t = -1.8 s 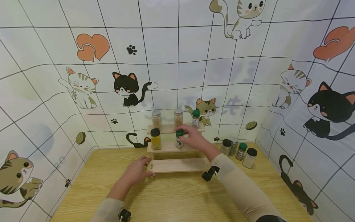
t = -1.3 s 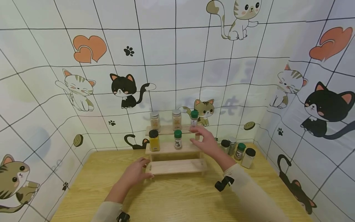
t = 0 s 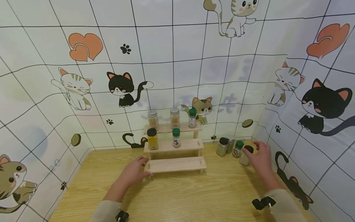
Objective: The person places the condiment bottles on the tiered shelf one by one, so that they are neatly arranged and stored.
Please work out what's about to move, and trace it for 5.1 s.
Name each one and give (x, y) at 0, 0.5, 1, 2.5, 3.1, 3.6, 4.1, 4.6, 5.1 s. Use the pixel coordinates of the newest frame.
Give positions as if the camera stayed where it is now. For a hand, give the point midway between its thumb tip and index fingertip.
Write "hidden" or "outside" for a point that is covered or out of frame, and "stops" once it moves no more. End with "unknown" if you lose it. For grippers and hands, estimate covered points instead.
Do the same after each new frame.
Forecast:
black-capped jar of white seasoning: (246, 155) (246, 155) (246, 154) (206, 138) (195, 136) stops
right hand: (251, 146) (248, 150) (249, 147) (208, 131) (195, 129) (194, 129) (194, 129) stops

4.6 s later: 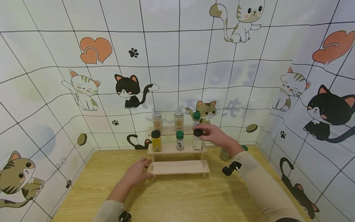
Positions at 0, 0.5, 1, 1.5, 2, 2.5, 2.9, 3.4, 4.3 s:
green-capped spice bottle: (244, 148) (244, 148) (244, 148) (244, 148) (244, 148) (242, 154) (243, 154) (232, 154) (199, 157)
right hand: (199, 133) (200, 132) (211, 134) (224, 136) (237, 141) (243, 146) (244, 148) (234, 148) (200, 151)

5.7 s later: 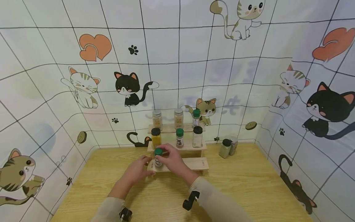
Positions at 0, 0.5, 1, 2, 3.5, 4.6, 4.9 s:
right hand: (158, 152) (155, 153) (156, 153) (187, 159) (226, 143) (224, 147) (224, 148)

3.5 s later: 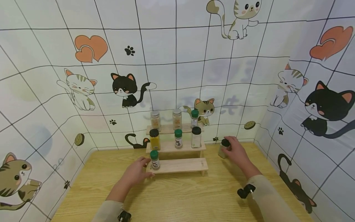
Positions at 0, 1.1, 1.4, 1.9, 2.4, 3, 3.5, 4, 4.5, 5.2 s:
black-capped jar of greenish-beige powder: (224, 149) (222, 151) (221, 151) (218, 151) (207, 155) (191, 157) (182, 158) (178, 160) stops
right hand: (225, 143) (223, 147) (223, 148) (220, 147) (208, 150) (191, 152) (182, 154) (178, 156) (179, 156) (182, 154)

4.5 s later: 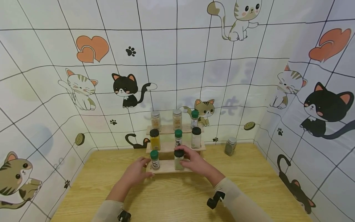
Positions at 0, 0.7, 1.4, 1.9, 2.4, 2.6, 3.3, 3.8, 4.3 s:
right hand: (179, 156) (182, 154) (206, 149) (234, 140) (239, 138) (238, 138) (234, 140) (232, 142) (228, 143)

